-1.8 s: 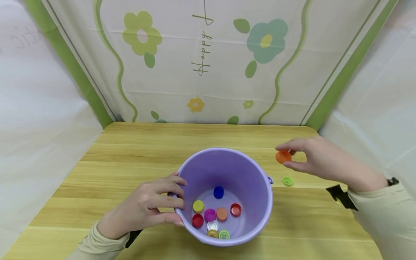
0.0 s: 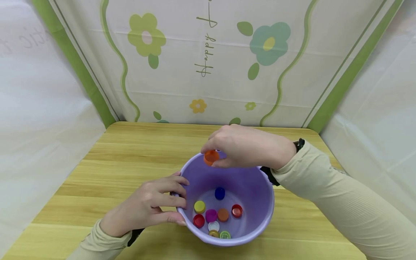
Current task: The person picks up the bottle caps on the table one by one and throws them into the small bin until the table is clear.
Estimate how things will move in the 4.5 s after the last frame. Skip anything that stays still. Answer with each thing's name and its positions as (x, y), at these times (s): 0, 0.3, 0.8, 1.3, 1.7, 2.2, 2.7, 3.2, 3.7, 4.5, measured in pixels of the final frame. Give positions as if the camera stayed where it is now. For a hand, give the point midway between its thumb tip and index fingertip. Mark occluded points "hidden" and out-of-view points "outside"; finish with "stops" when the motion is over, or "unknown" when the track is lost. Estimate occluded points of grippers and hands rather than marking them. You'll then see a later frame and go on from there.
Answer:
orange bottle cap: (211, 157) (208, 181) (209, 197) stops
green bottle cap: (289, 183) (289, 183) (289, 183) (289, 183) (289, 183) (290, 182) (291, 184) (282, 154) (247, 139) (214, 160)
right hand: (209, 164) (207, 166) (221, 153) (272, 153) (291, 176) (290, 185) (289, 186) (280, 156) (244, 142) (210, 164)

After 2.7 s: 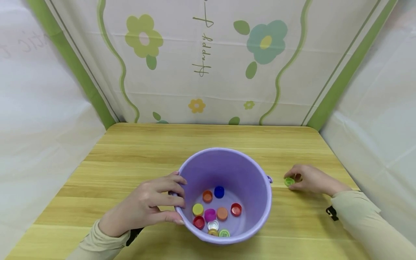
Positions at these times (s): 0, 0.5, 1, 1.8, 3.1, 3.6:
green bottle cap: (289, 182) (279, 153) (241, 138) (209, 160) (216, 206) (216, 206)
right hand: (288, 185) (278, 155) (240, 141) (206, 164) unknown

